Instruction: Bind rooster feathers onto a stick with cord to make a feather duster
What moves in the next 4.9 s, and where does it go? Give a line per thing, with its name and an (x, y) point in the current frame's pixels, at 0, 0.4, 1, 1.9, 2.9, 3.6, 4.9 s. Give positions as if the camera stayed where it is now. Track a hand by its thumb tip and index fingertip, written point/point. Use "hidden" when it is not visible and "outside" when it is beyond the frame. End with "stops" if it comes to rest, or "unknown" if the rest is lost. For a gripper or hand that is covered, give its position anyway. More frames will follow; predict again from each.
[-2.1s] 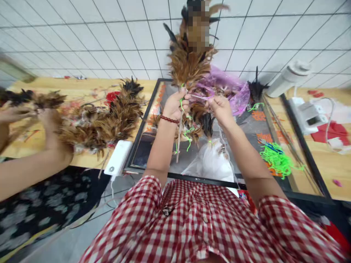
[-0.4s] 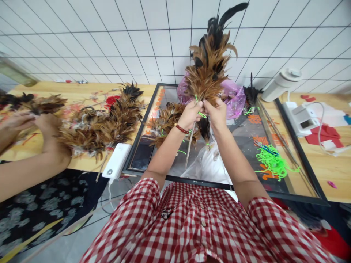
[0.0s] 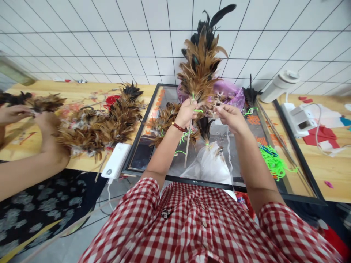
feather duster on a stick: (200, 66) (235, 71) (241, 99) (192, 57) (175, 52) (203, 66) (183, 67)
white binding cord: (227, 135) (237, 136) (231, 134) (225, 105) (183, 108) (196, 138) (201, 136)
small brown feather bundle: hidden hidden hidden hidden (193, 121) (202, 106) (200, 106)
left hand: (200, 100)/(193, 104) (209, 114)/(207, 113) (211, 119)/(208, 112) (185, 91)/(178, 98) (174, 86)/(178, 93) (192, 91)/(194, 102) (193, 88)/(198, 99)
right hand: (216, 107)/(215, 112) (213, 89)/(212, 90) (201, 101)/(206, 100) (245, 109)/(248, 111) (189, 133)/(189, 133) (204, 106)/(200, 107) (194, 113)/(196, 112)

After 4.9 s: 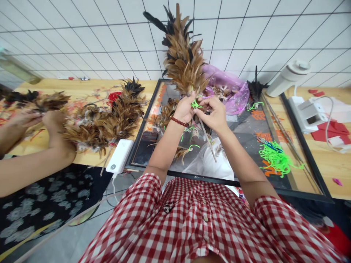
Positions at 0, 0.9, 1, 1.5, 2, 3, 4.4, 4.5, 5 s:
feather duster on a stick: (184, 60) (222, 60) (224, 60) (213, 61) (235, 72) (238, 81) (166, 45) (163, 44) (205, 60)
white binding cord: (203, 131) (205, 135) (205, 135) (215, 142) (225, 140) hidden (193, 114) (193, 111) (210, 126)
small brown feather bundle: (202, 101) (220, 92) (221, 92) hidden hidden hidden hidden hidden hidden
small brown feather bundle: hidden hidden hidden hidden hidden hidden (180, 130) (181, 134) (218, 97)
left hand: (195, 82)/(200, 94) (211, 93)/(208, 104) (213, 94)/(209, 104) (213, 97)/(202, 102) (208, 112)/(208, 110) (199, 102)/(194, 106) (169, 80)/(172, 87) (168, 80)/(172, 87) (202, 88)/(199, 99)
right hand: (196, 108)/(198, 107) (208, 98)/(210, 99) (208, 98)/(210, 98) (205, 111)/(203, 112) (213, 101)/(211, 104) unknown

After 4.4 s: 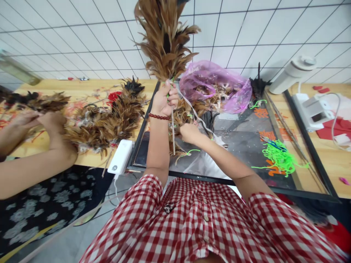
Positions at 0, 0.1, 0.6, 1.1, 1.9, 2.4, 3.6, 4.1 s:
feather duster on a stick: (166, 42) (163, 42) (206, 58) (227, 60) (224, 60) hidden (236, 93) (185, 47)
white binding cord: (195, 113) (195, 111) (212, 126) (213, 127) (212, 129) (205, 106) (274, 140) (219, 100)
small brown feather bundle: (181, 130) (183, 134) (220, 95) (223, 93) (219, 89) hidden hidden hidden
left hand: (169, 79)/(173, 86) (168, 79)/(173, 86) (204, 87)/(201, 98) (216, 96)/(209, 103) (213, 98)/(207, 102) unknown
right hand: (180, 136)/(183, 137) (188, 139)/(193, 138) (204, 105)/(210, 102) (204, 99)/(210, 100) (206, 96)/(210, 98) (207, 107)/(208, 112) (252, 94)/(256, 98) (234, 111)/(236, 106)

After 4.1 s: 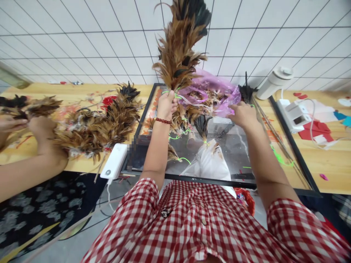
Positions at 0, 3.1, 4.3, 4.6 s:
feather duster on a stick: (178, 57) (198, 66) (219, 115) (207, 69)
white binding cord: (211, 104) (195, 104) (253, 139) (216, 103)
left hand: (176, 83)/(173, 95) (194, 102)/(187, 103) (188, 117)/(191, 115) (187, 99)/(182, 100)
right hand: (226, 115)/(227, 110) (195, 106)/(197, 111) (234, 99)/(238, 103) (229, 104)/(236, 109)

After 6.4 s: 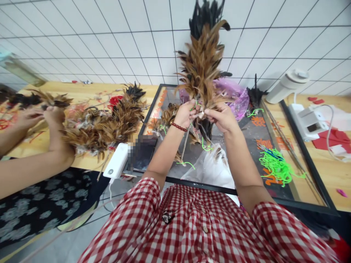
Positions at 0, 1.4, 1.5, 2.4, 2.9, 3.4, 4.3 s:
feather duster on a stick: (202, 62) (202, 62) (202, 62) (254, 111) (224, 124) (220, 86) (202, 67)
white binding cord: (207, 135) (201, 109) (201, 107) (218, 111) (233, 110) (231, 113) (204, 104)
right hand: (204, 111)/(208, 111) (203, 111)/(202, 117) (204, 109)/(203, 116) (214, 106)/(211, 110) (245, 106)/(245, 111) (241, 113)/(242, 116) (205, 104)/(206, 111)

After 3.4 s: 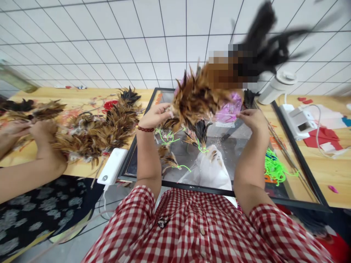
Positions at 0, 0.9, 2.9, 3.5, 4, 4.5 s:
feather duster on a stick: (211, 89) (194, 72) (215, 70) (208, 71) (210, 72) (193, 69)
white binding cord: (225, 115) (197, 107) (202, 133) (206, 139) (207, 138) (197, 108)
left hand: (178, 114)/(173, 113) (190, 99)/(189, 106) (205, 107)/(195, 114) (201, 102)/(195, 112) (206, 109)/(198, 114) (192, 105)/(187, 109)
right hand: (235, 115)/(236, 118) (198, 107)/(201, 114) (201, 108)/(201, 105) (194, 105)/(200, 108) (199, 103)/(204, 107) (198, 112)/(202, 116)

